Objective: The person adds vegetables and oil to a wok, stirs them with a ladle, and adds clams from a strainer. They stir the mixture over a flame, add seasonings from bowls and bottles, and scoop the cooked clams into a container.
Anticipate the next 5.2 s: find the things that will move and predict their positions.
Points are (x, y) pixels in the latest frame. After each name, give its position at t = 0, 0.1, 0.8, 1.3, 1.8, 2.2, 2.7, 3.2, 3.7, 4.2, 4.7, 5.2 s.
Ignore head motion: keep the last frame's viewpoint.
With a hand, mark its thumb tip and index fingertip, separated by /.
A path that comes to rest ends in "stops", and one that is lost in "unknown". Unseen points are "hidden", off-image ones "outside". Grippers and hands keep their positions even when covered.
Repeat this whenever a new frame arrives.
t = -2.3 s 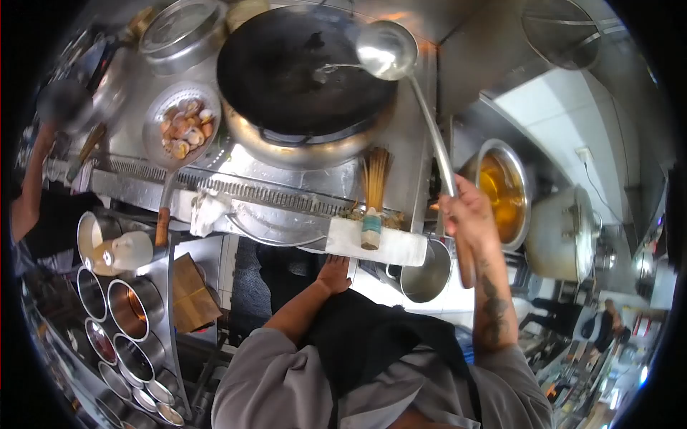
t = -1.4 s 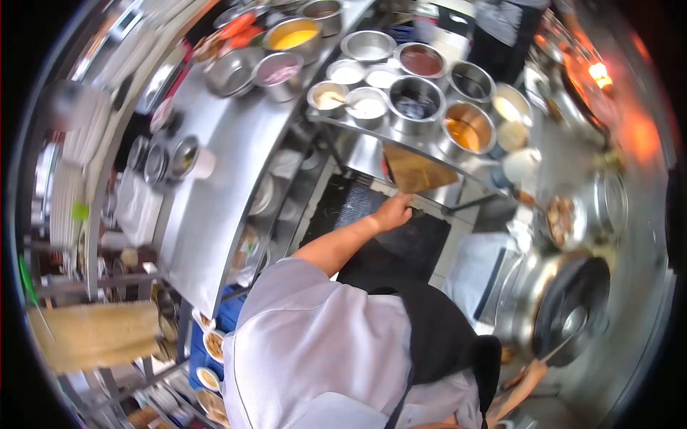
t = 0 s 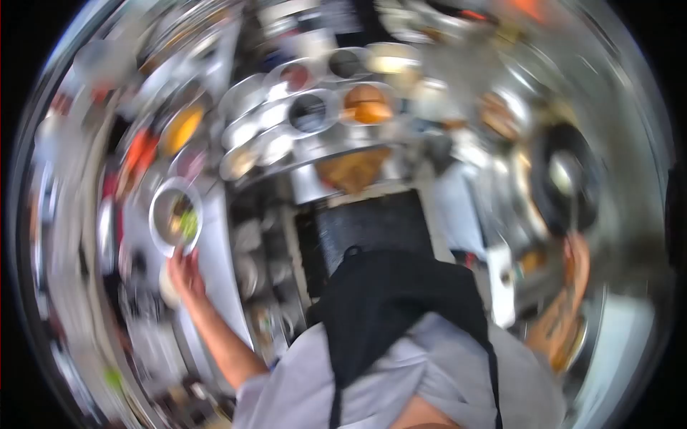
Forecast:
long steel ladle with wooden handle: (565, 173) (577, 182) (586, 175) (611, 187) (614, 200) (613, 202) (611, 185) (601, 203) (571, 114) (382, 75) (360, 90) (356, 78)
small steel bowl: (176, 217) (207, 189) (537, 125) (583, 156) (587, 171) (592, 159) (590, 142) (572, 131) (523, 116) (228, 191) (180, 227) (180, 227)
chopped green vegetables and aromatics: (182, 220) (215, 194) (513, 127) (566, 155) (561, 181) stops
left hand: (178, 253)/(175, 246) (204, 223)/(203, 215) (512, 123)/(511, 122) (569, 152)/(569, 150) (573, 164)/(574, 164) (577, 159)/(579, 161) (573, 143)/(570, 142) (551, 133)/(551, 130) (502, 131)/(501, 126) (233, 219)/(235, 217) (202, 229)/(212, 224) (252, 213)/(263, 211)
right hand: (576, 239)/(574, 233) (578, 240)/(576, 240) (559, 237)/(561, 234) (577, 232)/(575, 232) (587, 231)/(586, 232) (589, 241)/(587, 237) (576, 249)/(578, 242) (562, 269)/(569, 265) (556, 269)/(548, 247) (468, 186)/(456, 169) (416, 155)/(414, 152) (433, 137)/(417, 136)

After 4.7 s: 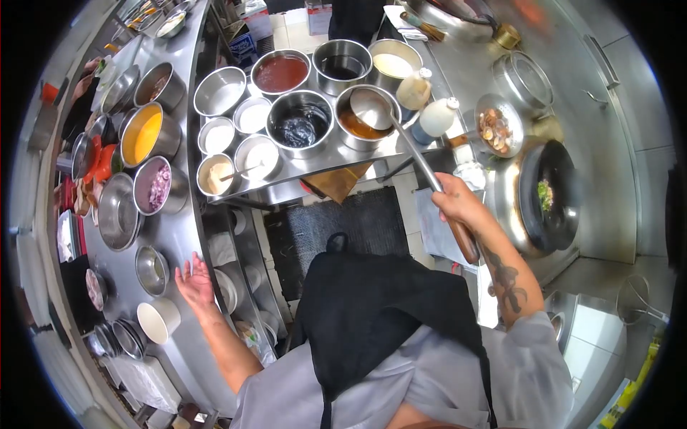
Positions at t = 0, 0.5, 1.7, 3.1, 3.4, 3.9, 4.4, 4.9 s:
long steel ladle with wooden handle: (371, 107) (379, 100) (604, 214) (474, 364) (469, 358) (473, 367) (494, 383) (555, 315)
left hand: (177, 267)/(187, 259) (234, 246)/(245, 241) (432, 204)/(427, 194) (433, 187)/(435, 182) (444, 202)/(452, 197) (474, 208)/(489, 202) (493, 191)/(512, 180) (458, 151)/(463, 142)
right hand: (435, 195)/(429, 189) (466, 190)/(446, 183) (561, 274)/(567, 270) (427, 366)/(425, 369) (428, 361)/(426, 362) (436, 373)/(435, 371) (447, 401)/(447, 394) (511, 384)/(510, 368)

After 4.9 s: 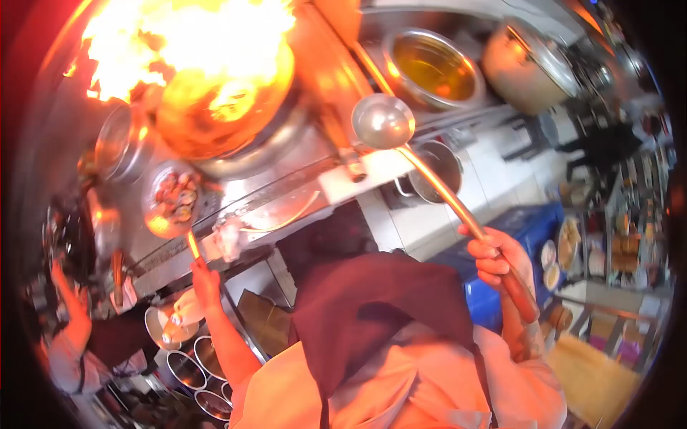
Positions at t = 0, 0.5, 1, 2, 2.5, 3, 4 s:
long steel ladle with wooden handle: (383, 121) (216, 83) outside (226, 15) (212, 33) (204, 66) (97, 200)
perforated steel strainer with wooden handle: (173, 199) (172, 205) (144, 164) (160, 91) (139, 191) (167, 193) (165, 214)
pile of clams: (176, 197) (178, 202) (152, 160) (226, 99) stops
left hand: (212, 268)/(201, 262) (203, 246)/(203, 242) (183, 244)/(180, 235) (196, 165)/(178, 156) (178, 230)/(178, 231) (207, 260)/(201, 256) outside
right hand: (489, 235)/(463, 228) (285, 122)/(280, 123) (299, 97)/(291, 77) (305, 98)/(293, 88) (323, 121)/(319, 97) (323, 119)/(315, 102) (215, 214)/(215, 213)

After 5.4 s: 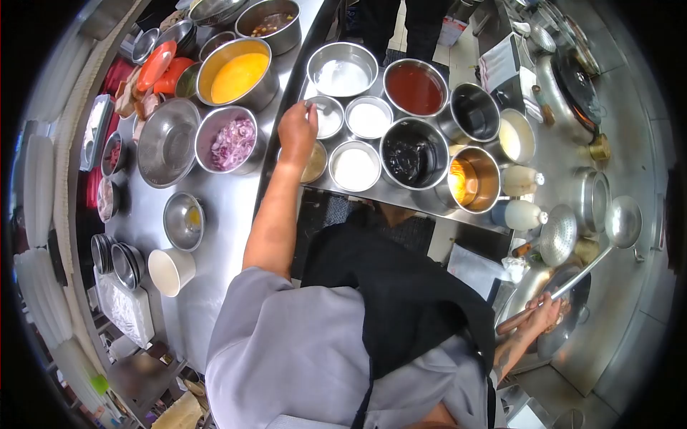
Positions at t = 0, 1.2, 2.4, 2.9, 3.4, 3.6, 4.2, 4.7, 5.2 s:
long steel ladle with wooden handle: (623, 222) (417, 77) (389, 70) (391, 72) (380, 75) (379, 77) (368, 83) (350, 124) (378, 111)
small metal seasoning spoon: (321, 112) (300, 114) (294, 157) (304, 156) (304, 161) (301, 164) (296, 172) (275, 168) (341, 167)
left hand: (313, 106)/(309, 107) (277, 117)/(278, 120) (291, 161)/(289, 162) (297, 158)/(294, 156) (289, 164)/(287, 162) (286, 168)/(284, 166) (278, 179)/(278, 178) (252, 176)/(256, 176) (326, 172)/(324, 171)
right hand: (548, 293)/(552, 292) (480, 242)/(469, 223) (469, 243)/(461, 220) (471, 246)/(463, 224) (470, 249)/(461, 227) (471, 252)/(461, 229) (471, 264)/(461, 238) (454, 269)/(444, 248) (465, 260)/(455, 240)

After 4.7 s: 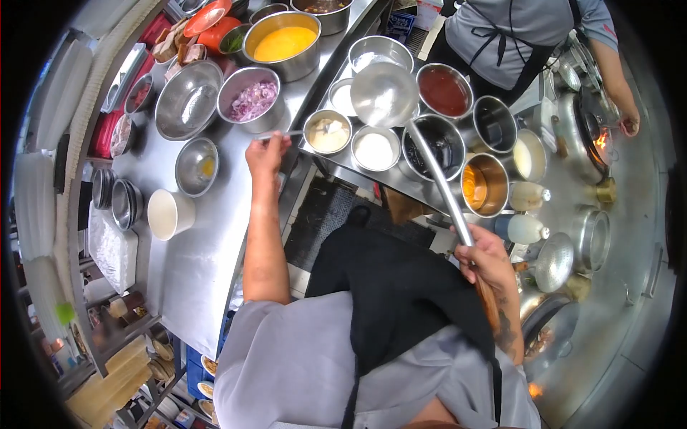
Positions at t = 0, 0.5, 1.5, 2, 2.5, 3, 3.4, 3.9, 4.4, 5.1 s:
long steel ladle with wooden handle: (384, 95) (411, 90) (460, 99) (447, 135) (457, 147) (443, 148) (450, 141) (451, 145) (459, 156) (455, 155)
small metal seasoning spoon: (299, 132) (365, 142) (368, 153) (364, 155) stops
left hand: (278, 131)/(281, 133) (351, 138)/(349, 137) (351, 147)/(351, 148) (360, 122)/(356, 121) (335, 162)/(341, 167) (336, 189)/(333, 197) (335, 201)/(330, 204) (309, 210)/(304, 217) (305, 229)/(299, 232) (305, 227)/(301, 227)
right hand: (460, 250)/(452, 229) (472, 243)/(463, 224) (501, 260)/(491, 239) (488, 278)/(481, 261) (484, 275)/(481, 257) (472, 273)/(471, 254) (472, 273)/(468, 258) (468, 284)/(463, 272) (464, 288)/(468, 265) (462, 287)/(463, 266)

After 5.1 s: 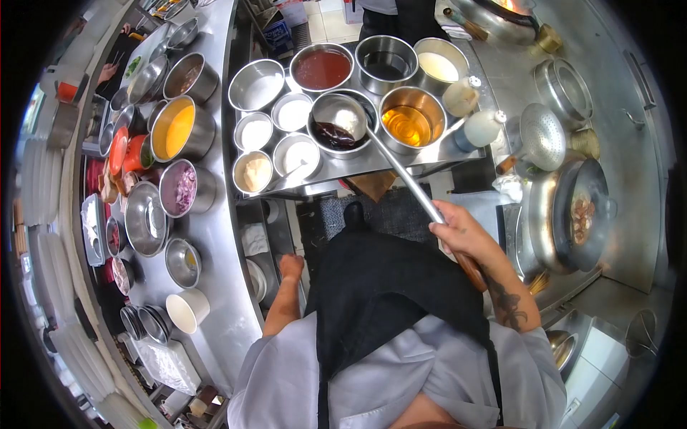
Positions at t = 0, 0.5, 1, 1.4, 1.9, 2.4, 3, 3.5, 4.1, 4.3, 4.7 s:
long steel ladle with wooden handle: (339, 119) (342, 116) (344, 116) (343, 120) (457, 95) (621, 246) (607, 229) stops
left hand: (298, 256)/(296, 257) (296, 255)/(294, 256) (296, 255)/(295, 256) (297, 255)/(295, 257) (317, 246)/(314, 245) (443, 230)/(440, 228) (566, 246)/(576, 242) (578, 250)/(577, 246) stops
right hand: (432, 228)/(424, 207) (435, 226)/(426, 204) (435, 224)/(427, 215) (434, 223)/(425, 217) (517, 257)/(499, 247) (581, 306)/(581, 298) (582, 263)/(578, 261) (589, 274)/(587, 269) (593, 281)/(591, 277) (585, 280)/(583, 279) (584, 268)/(581, 269)

